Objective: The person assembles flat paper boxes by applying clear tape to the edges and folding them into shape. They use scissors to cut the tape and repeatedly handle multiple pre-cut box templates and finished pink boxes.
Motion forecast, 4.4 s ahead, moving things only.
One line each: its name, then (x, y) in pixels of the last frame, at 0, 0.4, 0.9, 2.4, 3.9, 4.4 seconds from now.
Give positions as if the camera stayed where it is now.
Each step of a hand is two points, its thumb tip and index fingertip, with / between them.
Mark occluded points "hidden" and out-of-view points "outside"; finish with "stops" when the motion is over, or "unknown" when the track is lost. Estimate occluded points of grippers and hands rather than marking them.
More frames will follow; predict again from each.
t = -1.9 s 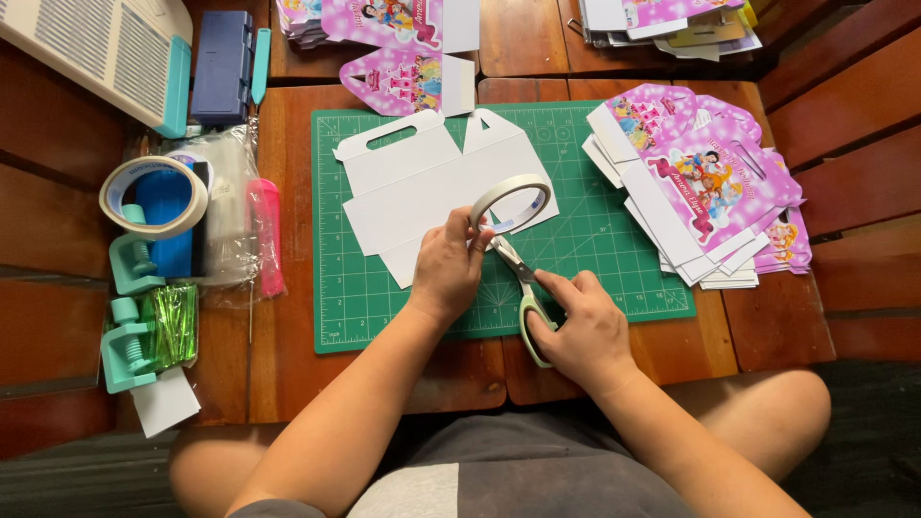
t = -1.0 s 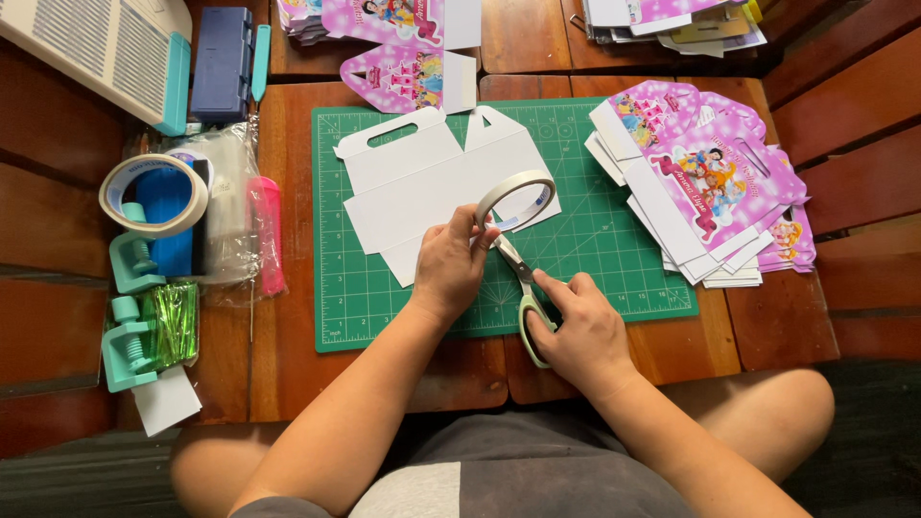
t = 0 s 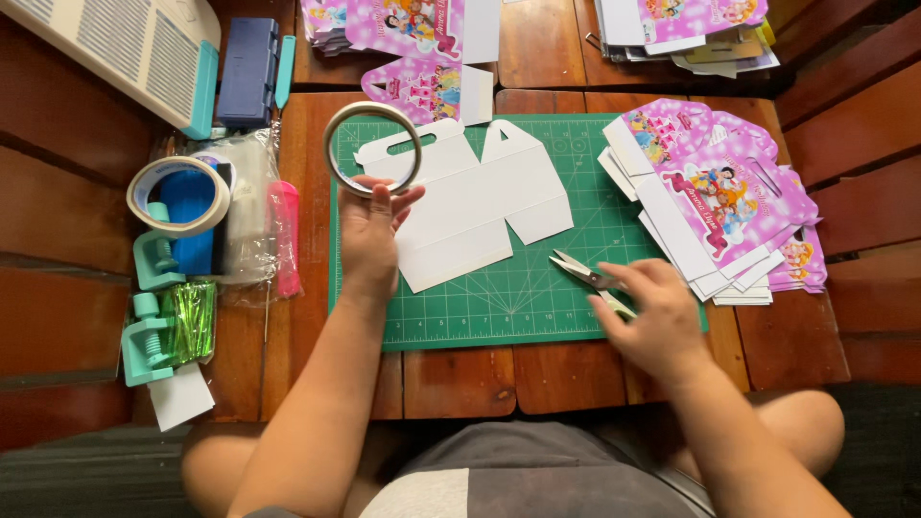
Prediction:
thin white tape roll: (373, 150) (379, 161) (381, 163) (291, 175) (422, 165) (479, 193)
pink princess box template with white back: (460, 197) (460, 197) (460, 197) (497, 204) (444, 177) (444, 177)
left hand: (376, 189)/(378, 185) (378, 194)/(377, 189) (379, 197)/(379, 192) (310, 212)/(311, 205) (422, 194)/(419, 169) (466, 203)/(462, 193)
right hand: (593, 300)/(599, 267) (418, 324)/(413, 279) (497, 287)/(509, 244) (588, 172)/(576, 154) (446, 207)/(442, 191) (485, 217)/(474, 205)

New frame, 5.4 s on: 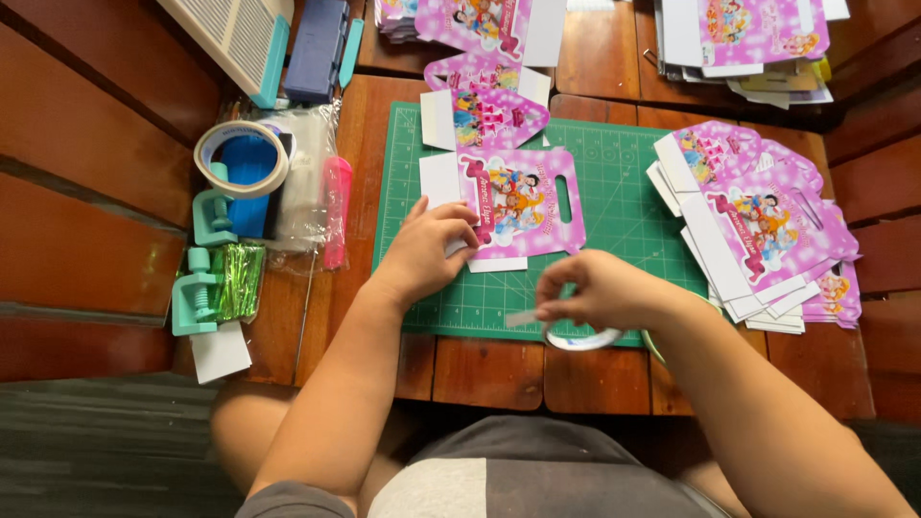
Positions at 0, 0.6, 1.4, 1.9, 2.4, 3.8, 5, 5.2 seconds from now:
thin white tape roll: (581, 319) (543, 293) (545, 293) (544, 292) (544, 291) (572, 289) stops
left hand: (475, 257)/(471, 252) (470, 254)/(468, 248) (470, 254)/(469, 251) (474, 263)/(469, 253) (470, 255)/(468, 252) (476, 274)/(471, 251) (476, 271)/(475, 252) (486, 276)/(493, 263)
right hand: (545, 316)/(548, 314) (497, 267)/(501, 264) (500, 267)/(503, 266) (498, 267)/(501, 265) (499, 267)/(501, 265) (520, 260)/(538, 258) (522, 259)/(541, 245) (520, 256)/(540, 243)

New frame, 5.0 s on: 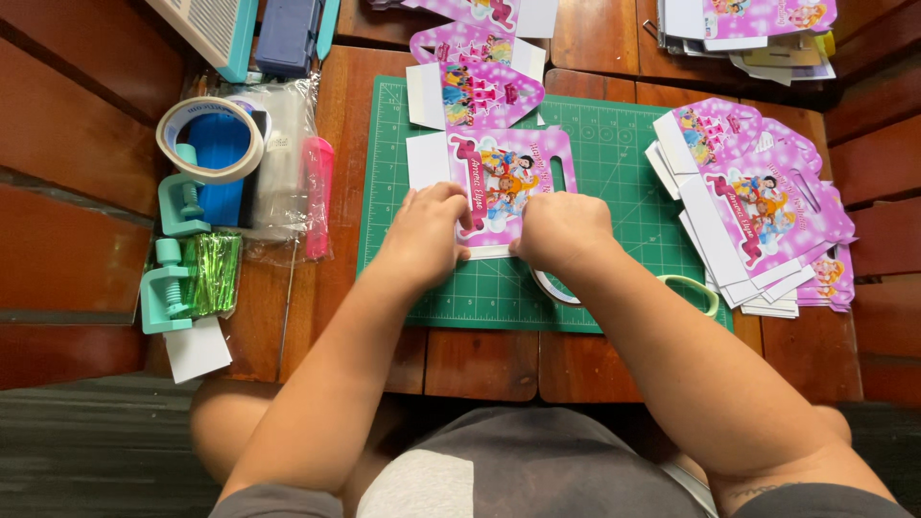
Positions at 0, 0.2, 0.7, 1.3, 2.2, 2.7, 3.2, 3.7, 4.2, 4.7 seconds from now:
thin white tape roll: (566, 276) (565, 275) (565, 275) (577, 268) (595, 209) (571, 197) (585, 183) (577, 178) (585, 179) (586, 179)
scissors with pale green handles: (679, 292) (679, 292) (679, 292) (679, 292) (679, 292) (679, 292) (659, 288) (636, 284) (621, 266) (617, 262)
pink princess box template with white back: (492, 151) (492, 151) (492, 151) (492, 151) (506, 143) (499, 138) stops
left hand: (468, 255)/(467, 236) (479, 260)/(487, 246) (523, 300)/(499, 244) (533, 301)/(508, 244) (547, 243)/(547, 196) (552, 220)/(546, 206) (572, 210)/(551, 202) (566, 207)/(547, 196) (570, 206)/(554, 191) (570, 206)/(556, 190)
right hand: (517, 243)/(536, 227) (515, 239)/(535, 225) (517, 239)/(533, 234) (532, 236)/(544, 247) (587, 208)/(581, 197) (583, 223)/(588, 183) (652, 335)/(656, 291) (610, 319)/(619, 275) (594, 297)/(607, 256) (588, 292)/(601, 251)

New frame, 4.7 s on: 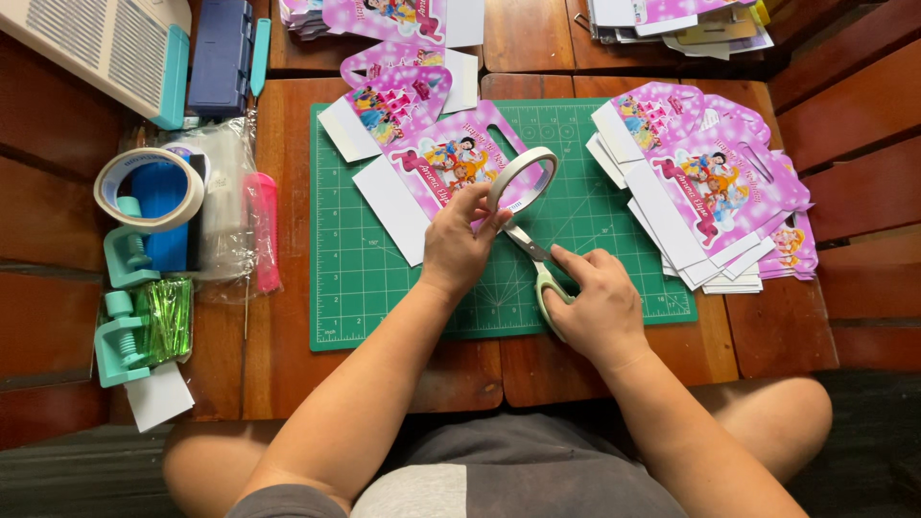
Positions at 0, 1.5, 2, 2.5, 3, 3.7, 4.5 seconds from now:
thin white tape roll: (524, 183) (401, 145) (399, 149) (395, 148) (394, 147) (453, 173) (486, 194)
scissors with pale green handles: (545, 266) (596, 283) stops
pink princess box template with white back: (435, 145) (434, 148) (434, 148) (434, 148) (436, 141) (546, 155) (578, 119)
left hand: (512, 211)/(497, 197) (392, 175)/(389, 170) (389, 180)/(387, 172) (386, 180)/(385, 173) (385, 182)/(385, 173) (415, 185)/(433, 184) (442, 193)/(450, 173)
right hand: (547, 292)/(553, 250) (475, 281)/(466, 240) (492, 255)/(498, 222) (528, 187)/(552, 168) (483, 213)/(519, 181) (621, 199)/(630, 183) (647, 169)/(669, 159)

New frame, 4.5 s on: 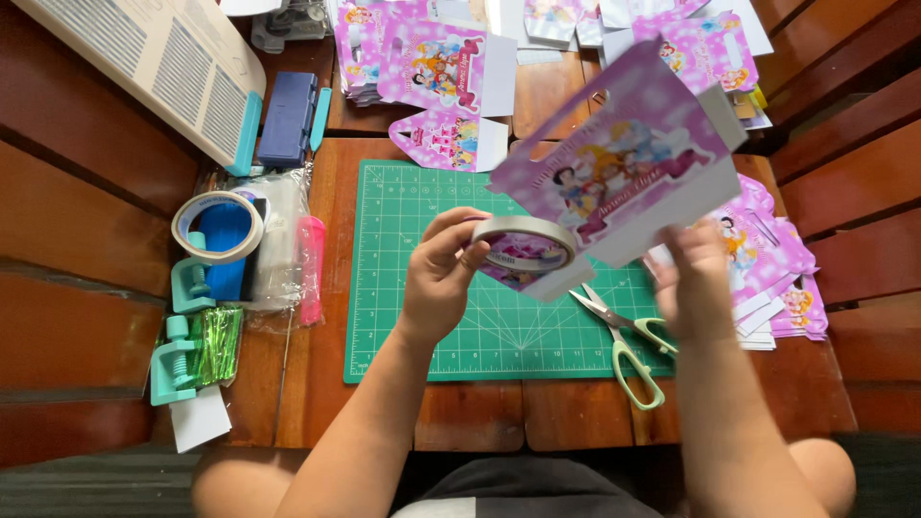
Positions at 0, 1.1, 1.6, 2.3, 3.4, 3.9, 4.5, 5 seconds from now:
thin white tape roll: (524, 245) (439, 233) (440, 228) (412, 221) (442, 211) (512, 235) (506, 254) (548, 246)
pink princess box template with white back: (604, 184) (434, 87) stops
pink princess box template with white back: (719, 242) (719, 242) (715, 235) (697, 194) (478, 218) stops
left hand: (486, 242)/(493, 225) (417, 238)/(435, 228) (416, 235)/(436, 225) (399, 229)/(419, 212) (435, 240)/(450, 225) (487, 260)/(460, 235) (499, 261)/(494, 260) (493, 268)/(488, 260)
right hand: (664, 229)/(684, 221) (489, 145)/(502, 135) (600, 190)/(627, 172) (706, 115)/(692, 103) (533, 241)/(543, 217) (514, 262)/(510, 247) (510, 272)/(501, 251) (538, 251)/(539, 249)

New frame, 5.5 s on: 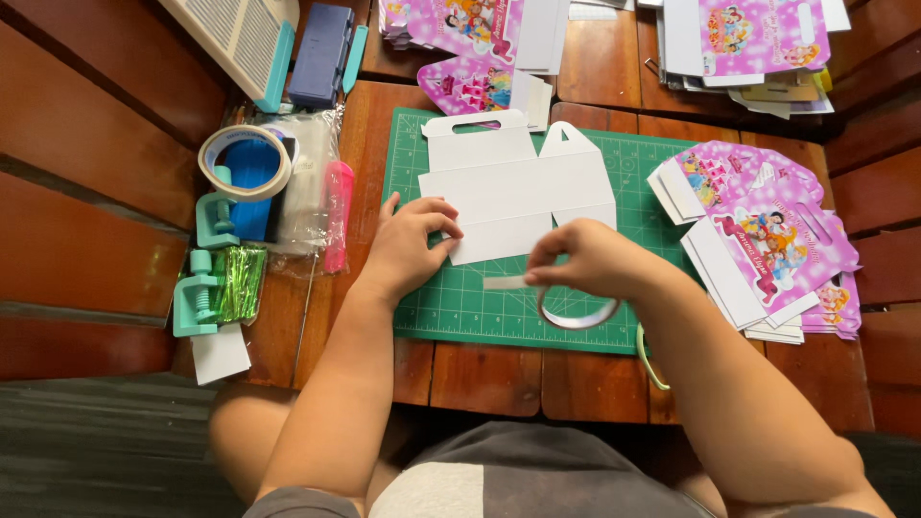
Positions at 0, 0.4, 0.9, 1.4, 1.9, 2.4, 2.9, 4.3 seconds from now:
thin white tape roll: (578, 298) (537, 275) (535, 275) (534, 274) (533, 274) (533, 275) (535, 272) (563, 260)
left hand: (456, 246)/(456, 242) (454, 250)/(456, 246) (455, 253)/(455, 247) (456, 259)/(456, 248) (457, 261)/(456, 248) stops
right hand: (532, 280)/(532, 280) (486, 253)/(493, 247) (484, 254)/(491, 250) (484, 254)/(490, 250) (483, 254)/(489, 250) (482, 255)/(488, 251) (495, 225)/(495, 245) (522, 242)/(542, 233)

